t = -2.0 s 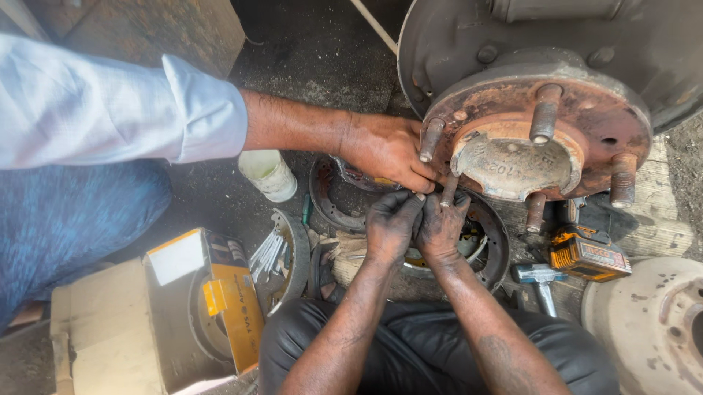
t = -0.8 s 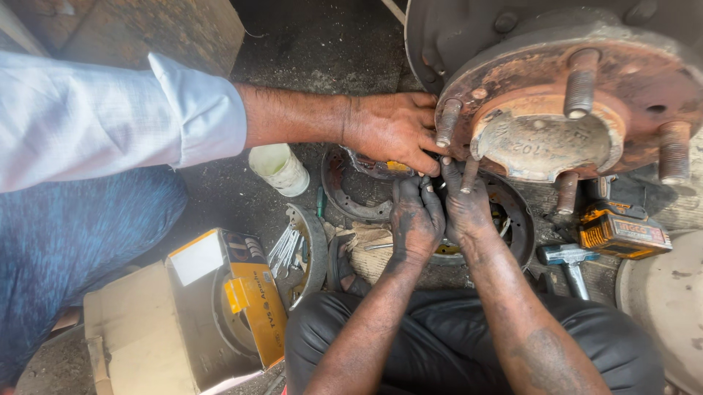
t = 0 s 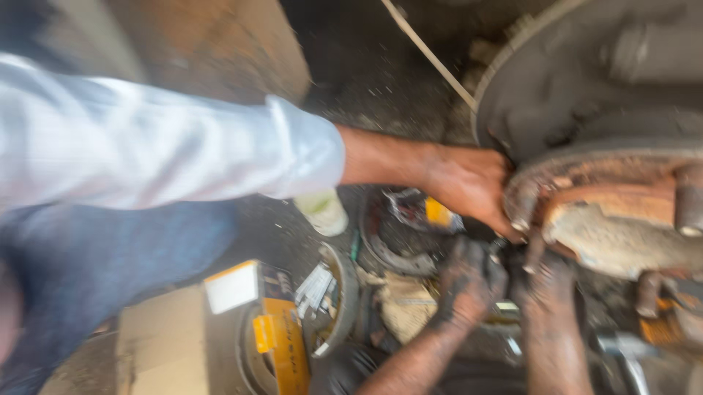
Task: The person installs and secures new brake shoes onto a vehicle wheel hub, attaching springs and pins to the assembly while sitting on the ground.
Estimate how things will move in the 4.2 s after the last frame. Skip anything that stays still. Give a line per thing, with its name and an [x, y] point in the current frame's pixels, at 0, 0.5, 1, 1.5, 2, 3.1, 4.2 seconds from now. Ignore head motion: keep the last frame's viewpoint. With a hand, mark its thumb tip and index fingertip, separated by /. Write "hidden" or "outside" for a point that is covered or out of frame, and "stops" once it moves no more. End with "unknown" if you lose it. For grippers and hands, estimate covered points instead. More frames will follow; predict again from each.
dark brake adjuster rod with spring: [497, 248] [513, 250] [520, 259] [511, 263] [507, 260] [509, 259] hidden
left hand: [493, 259]/[484, 247] [514, 257]/[515, 255] [524, 269]/[520, 260] [511, 269]/[508, 257] [507, 271]/[502, 273] [507, 268]/[508, 263] [501, 271]/[500, 249]
right hand: [531, 237]/[534, 217] [547, 229]/[536, 225] [552, 247]/[531, 245] [520, 263]/[505, 251] [516, 248]/[508, 237] [520, 247]/[512, 244] [474, 316]/[475, 300]

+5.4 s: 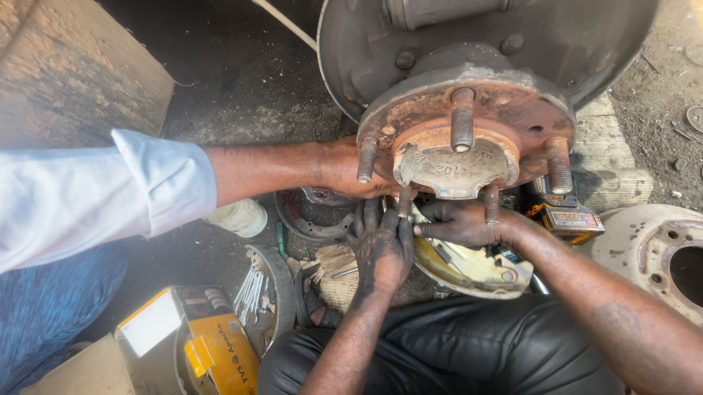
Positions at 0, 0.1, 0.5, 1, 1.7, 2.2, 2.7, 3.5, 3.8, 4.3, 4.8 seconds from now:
yellow and silver brake shoe with lever: [456, 271] [456, 270] [451, 265] [447, 267] [423, 291] [414, 292] [411, 255] [433, 255] [425, 249] [419, 255] [420, 260]
left hand: [407, 221]/[398, 209] [406, 220]/[398, 206] [403, 218]/[404, 218] [401, 215]/[400, 213] [405, 214]/[407, 199] [406, 212]/[404, 201] [403, 211]/[400, 208] [408, 216]/[395, 192] [400, 224]/[400, 213] [383, 298]/[387, 293] [394, 259]/[392, 250]
right hand: [416, 232]/[427, 228] [416, 232]/[426, 229] [416, 224]/[418, 221] [413, 227]/[412, 217] [406, 262]/[408, 260] [409, 266]/[415, 261] [406, 278]/[417, 238] [405, 201]/[400, 196] [400, 202]/[391, 199] [402, 217]/[393, 215] [415, 248]/[410, 235]

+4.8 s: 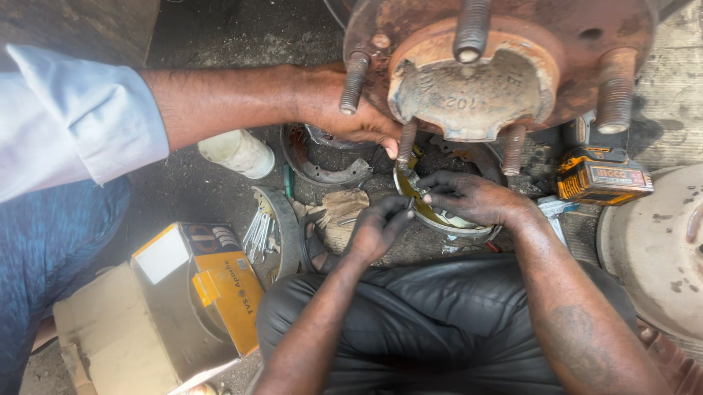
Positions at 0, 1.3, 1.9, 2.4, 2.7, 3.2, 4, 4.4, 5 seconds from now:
thin silver pin: hidden hidden hidden hidden hidden hidden hidden [436, 233] [702, 327]
worn dark brake shoe: [483, 160] [501, 195] [503, 201] [491, 198] [495, 201] [469, 163] stops
left hand: [406, 214]/[405, 203] [284, 172]/[287, 176] [303, 187]/[296, 169] [370, 192]/[380, 185] [425, 199]/[432, 189] [385, 203]/[390, 199] [363, 201]/[369, 197] [416, 250]/[416, 232] [457, 278]/[450, 229]
right hand: [430, 203]/[427, 188] [502, 176]/[520, 170] [512, 167]/[526, 165] [488, 175]/[498, 145] [482, 178]/[498, 155] [457, 202]/[480, 179] [437, 229]/[442, 220] [436, 245]/[432, 234] outside

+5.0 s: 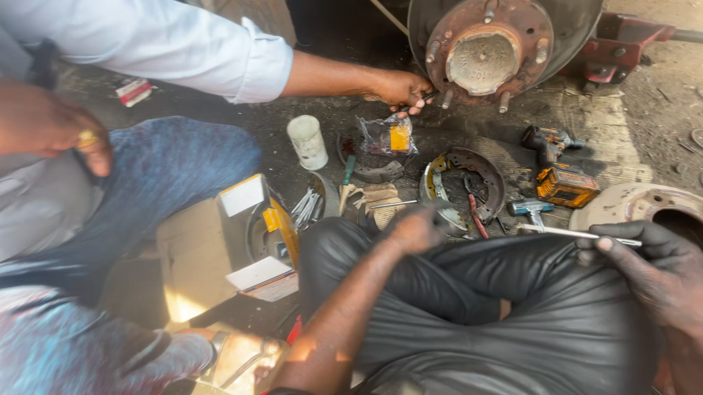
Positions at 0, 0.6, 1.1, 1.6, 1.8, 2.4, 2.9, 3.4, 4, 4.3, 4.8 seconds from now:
yellow and silver brake shoe with lever: [439, 193] [422, 227] [422, 233] [419, 229] [418, 232] [420, 235] [417, 237] [419, 246] [416, 249] stops
thin silver pin: [577, 234] [444, 214] [432, 216] [437, 227] [431, 231] [429, 235] [433, 233] [429, 238] [423, 240] [420, 241] [416, 242]
left hand: [450, 228]/[447, 204] [417, 218]/[406, 208] [418, 216]/[405, 210] [415, 200]/[407, 198] [417, 203]/[403, 199] [419, 208]/[405, 209] [413, 208]/[405, 214] [412, 217]/[400, 226] [411, 221]/[394, 230] stops
right hand: [603, 243]/[594, 233] [458, 219]/[452, 208] [440, 223]/[440, 219] [445, 230]/[448, 227] [441, 235]/[442, 232] [437, 239]/[440, 237] [433, 235]/[437, 226] [433, 241]/[435, 238] [436, 247]/[431, 240] [428, 245]/[431, 243] [424, 243]/[424, 233]

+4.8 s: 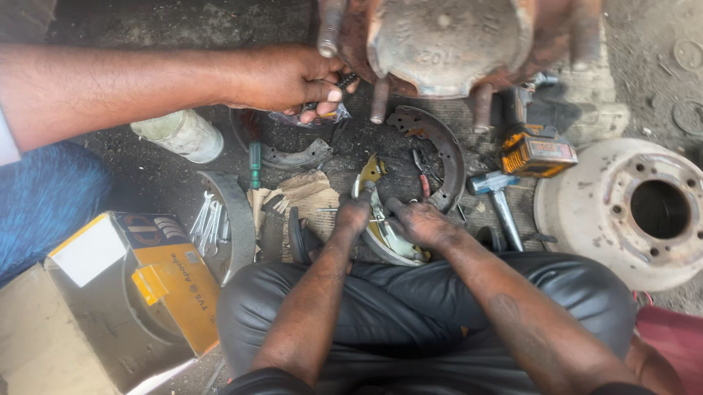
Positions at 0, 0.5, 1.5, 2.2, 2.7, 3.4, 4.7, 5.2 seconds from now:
yellow and silver brake shoe with lever: [379, 222] [381, 226] [375, 212] [365, 194] [371, 191] [370, 186] [363, 167] [354, 183]
thin silver pin: [380, 221] [388, 222] [405, 224] [397, 191] [395, 197] [385, 199] [369, 206] [398, 220]
left hand: [369, 188]/[347, 196] [367, 189]/[344, 197] [367, 184]/[347, 182] [356, 173]/[342, 175] [362, 169]/[346, 165] [368, 171]/[347, 163] [357, 158]/[338, 158] [344, 152]/[328, 156]
right hand: [392, 222]/[389, 207] [397, 218]/[380, 207] [419, 225]/[409, 213] [384, 210]/[391, 208] [383, 216]/[387, 208] [381, 218]/[391, 194] [375, 218]/[372, 200] [396, 238]/[398, 230]

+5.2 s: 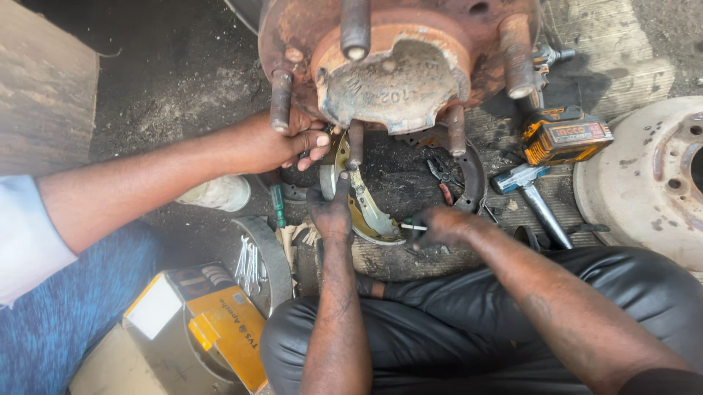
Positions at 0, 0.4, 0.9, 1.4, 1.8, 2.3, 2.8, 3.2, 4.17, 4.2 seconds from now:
yellow and silver brake shoe with lever: [360, 203] [337, 209] [374, 221] [400, 266] stops
thin silver pin: [413, 227] [399, 247] [399, 250] stops
dark brake adjuster rod with spring: hidden hidden hidden [330, 182] [367, 164] [396, 145] [401, 154] [391, 160] [377, 167] [377, 167]
left hand: [342, 176]/[330, 184] [322, 177]/[304, 177] [340, 183]/[349, 184] [341, 178]/[316, 159] [371, 162]/[371, 158] [400, 160]/[399, 166] [399, 148]/[406, 151] [388, 149]/[391, 149] [370, 162]/[379, 159] [368, 163]/[377, 159]
right hand: [415, 245]/[417, 235] [411, 249]/[411, 244] [376, 211]/[384, 197] [387, 213]/[390, 191] [388, 219]/[394, 197] [415, 156]/[395, 156] [412, 159]/[393, 179] [401, 167]/[388, 190] [384, 175]/[376, 196] [384, 175]/[376, 196]

